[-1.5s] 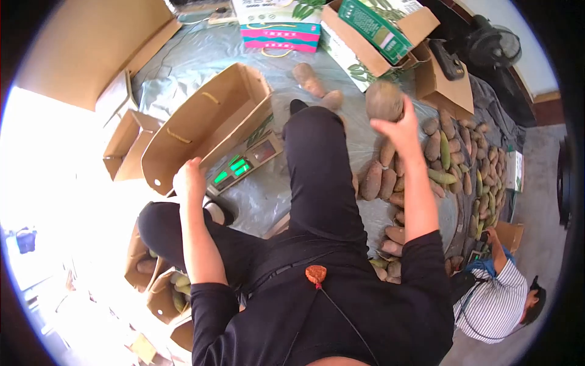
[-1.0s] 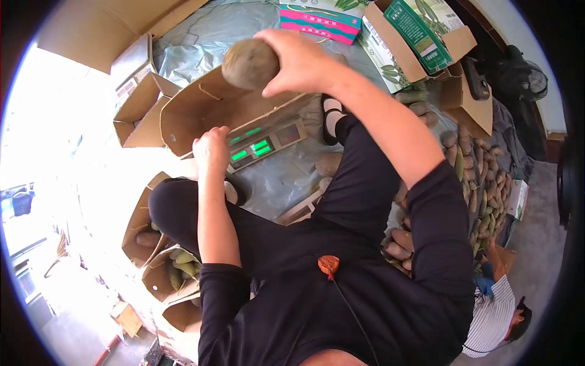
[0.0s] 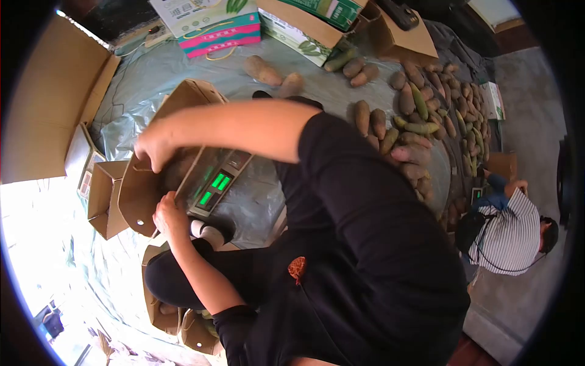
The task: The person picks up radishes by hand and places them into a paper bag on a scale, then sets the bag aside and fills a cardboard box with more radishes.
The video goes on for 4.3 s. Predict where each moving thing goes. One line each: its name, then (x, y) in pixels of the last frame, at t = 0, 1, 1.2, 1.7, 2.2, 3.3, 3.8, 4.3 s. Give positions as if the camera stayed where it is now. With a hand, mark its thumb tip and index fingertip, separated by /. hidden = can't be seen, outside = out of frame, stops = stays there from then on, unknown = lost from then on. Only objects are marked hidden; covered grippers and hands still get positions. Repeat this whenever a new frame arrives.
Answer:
reddish radish: (372, 144) (372, 144) (372, 144) (359, 142) (309, 109) hidden hidden hidden
right hand: (157, 170)/(144, 162) (361, 175)/(365, 173) (353, 167)/(363, 164) (347, 160)/(364, 160) (330, 124)/(331, 118) (185, 124)/(176, 110) (329, 146)/(329, 140) (354, 159)/(354, 156)

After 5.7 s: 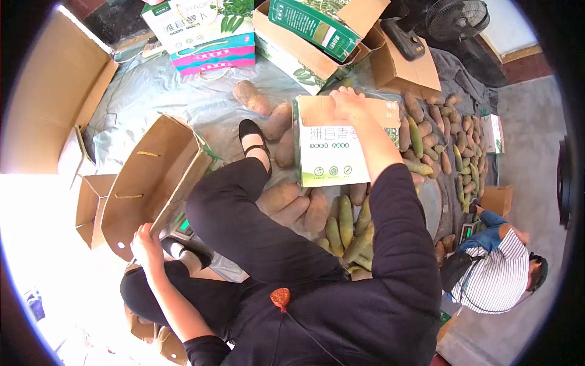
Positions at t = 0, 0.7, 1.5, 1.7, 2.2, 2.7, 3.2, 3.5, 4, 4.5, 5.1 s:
brown paper bag with yellow handles: (157, 183) (153, 187) (152, 188) (153, 187) (152, 189) (154, 188) (152, 187) (149, 191) (146, 198) (143, 200) (155, 193)
white and green printed carton: (346, 140) (356, 172) outside outside stops
green radish: (364, 215) (364, 215) (364, 215) (364, 215) (364, 215) (371, 209) (370, 199) (359, 201) (338, 150) (154, 139) (172, 177)
right hand: (342, 111)/(335, 95) (405, 175)/(400, 167) (441, 4)/(443, 3) (397, 37)/(402, 29) (329, 212)/(329, 208) (359, 215)/(363, 212) (364, 205)/(375, 197) (355, 204)/(364, 198) (339, 158)/(352, 142) (137, 173)/(121, 152) (276, 145)/(276, 130)

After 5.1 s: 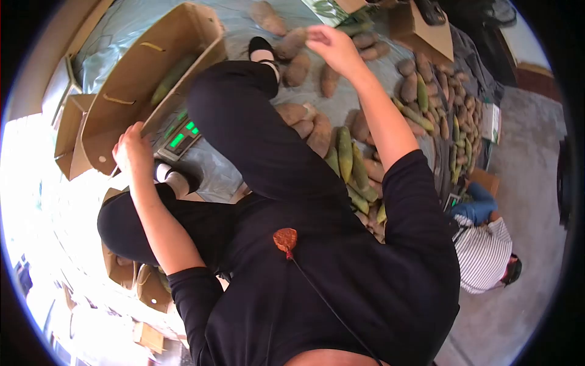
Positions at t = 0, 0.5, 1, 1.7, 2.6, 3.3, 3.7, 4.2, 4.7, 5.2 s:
brown paper bag with yellow handles: (154, 87) (157, 81) (151, 86) (147, 88) (141, 96) (145, 84) (147, 87) (150, 89) stops
green radish: (345, 153) (345, 153) (345, 150) (348, 93) (148, 103) stops
long green radish: (358, 167) (358, 167) (358, 167) (358, 167) (358, 167) (358, 167) (352, 157) (338, 144) (252, 13) (171, 66)
left hand: (145, 137)/(140, 124) (148, 140)/(138, 114) (105, 170)/(90, 148) (113, 169)/(81, 151) (113, 164)/(87, 148) stops
right hand: (308, 44)/(308, 32) (352, 158)/(359, 156) (342, 158)/(355, 151) (348, 105)/(354, 94) (171, 60)/(167, 36) (358, 166)/(361, 162) (342, 170)/(354, 165) (339, 156)/(338, 151) (282, 55)/(272, 15) (220, 28)/outside

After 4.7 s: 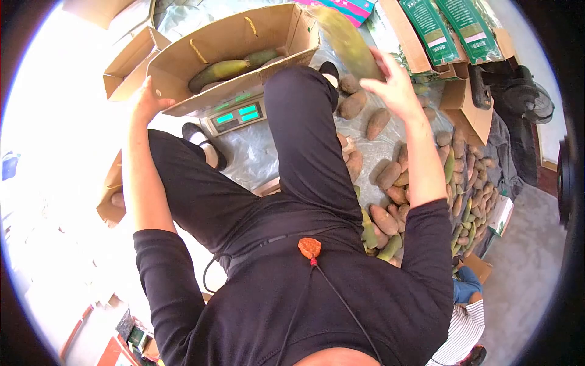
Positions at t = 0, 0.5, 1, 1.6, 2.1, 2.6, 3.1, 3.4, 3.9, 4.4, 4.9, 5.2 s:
long green radish: (346, 41) (255, 50) stops
plump light green radish: hidden hidden hidden (372, 191) (374, 179) (368, 178) (368, 174) (376, 115) (236, 32) (211, 79) stops
left hand: (170, 103)/(149, 76) (168, 102)/(151, 76) (168, 99)/(153, 79) (165, 98)/(150, 80) (161, 98)/(148, 80) (168, 98)/(151, 79) (167, 101)/(149, 77) (168, 100)/(150, 76) (166, 98)/(148, 76) (165, 95)/(149, 75) stops
right hand: (364, 84)/(367, 51) (328, 41)/(335, 13) (361, 155)/(364, 149) (350, 184)/(352, 181) (367, 192)/(382, 188) (361, 192)/(377, 187) (360, 185)/(365, 187) (369, 135)/(377, 121) (260, 45)/(253, 15) (360, 103)/(361, 97) (342, 167)/(344, 163) (338, 164)/(340, 159)

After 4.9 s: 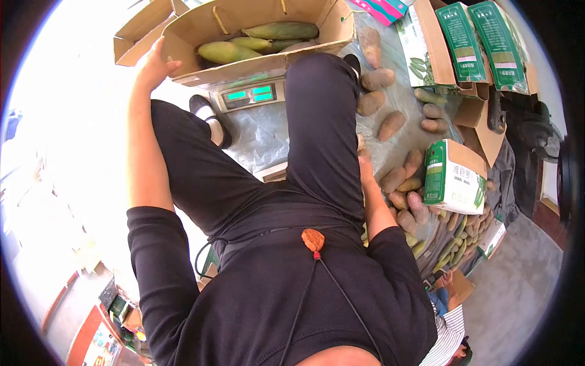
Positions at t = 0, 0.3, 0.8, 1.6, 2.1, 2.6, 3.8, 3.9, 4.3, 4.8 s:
brown paper bag with yellow handles: (258, 41) (259, 43) (248, 36) (252, 40) (256, 38) (256, 37) (258, 38) (257, 36) (252, 30) (247, 27)
long green radish: hidden hidden (362, 209) (382, 176) (399, 146) (339, 3) (283, 40) stops
left hand: (178, 61)/(162, 37) (175, 61)/(163, 37) (173, 64)/(163, 41) (174, 64)/(162, 40) (177, 64)/(161, 40) (176, 62)/(163, 37) (176, 60)/(159, 37) (177, 61)/(160, 39) (174, 61)/(156, 41) (154, 54)/(141, 50)
right hand: (350, 164)/(352, 160) (347, 160)/(349, 156) (362, 180)/(365, 179) (350, 197)/(362, 192) (400, 149)/(414, 139) (391, 16)/(402, 3) (378, 50)/(380, 45) (372, 27)/(374, 23) (341, 6)/outside (341, 18)/(353, 23)

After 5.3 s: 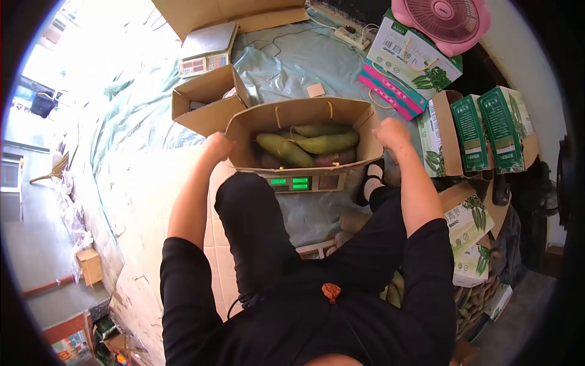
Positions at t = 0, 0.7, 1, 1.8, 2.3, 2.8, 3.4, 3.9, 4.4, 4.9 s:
brown paper bag with yellow handles: (304, 135) (202, 169) (157, 228) (171, 263) (194, 246) (203, 258) (212, 303) (239, 309) stops
left hand: (233, 143)/(225, 153) (167, 196)/(169, 199) (152, 254)/(152, 258) (170, 236)/(161, 229) (234, 218)/(229, 208) (238, 238)/(236, 224) (237, 263)/(236, 254) (243, 286)/(244, 282) (226, 258)/(233, 260) (313, 184)/(322, 172)
right hand: (375, 132)/(384, 132) (278, 123)/(284, 121) (205, 178)/(207, 173) (257, 150)/(259, 148) (320, 178)/(321, 171) (324, 176)/(325, 169) (328, 170)/(329, 160) (386, 137)/(388, 128) (406, 151)/(407, 147) (408, 213)/(410, 210)

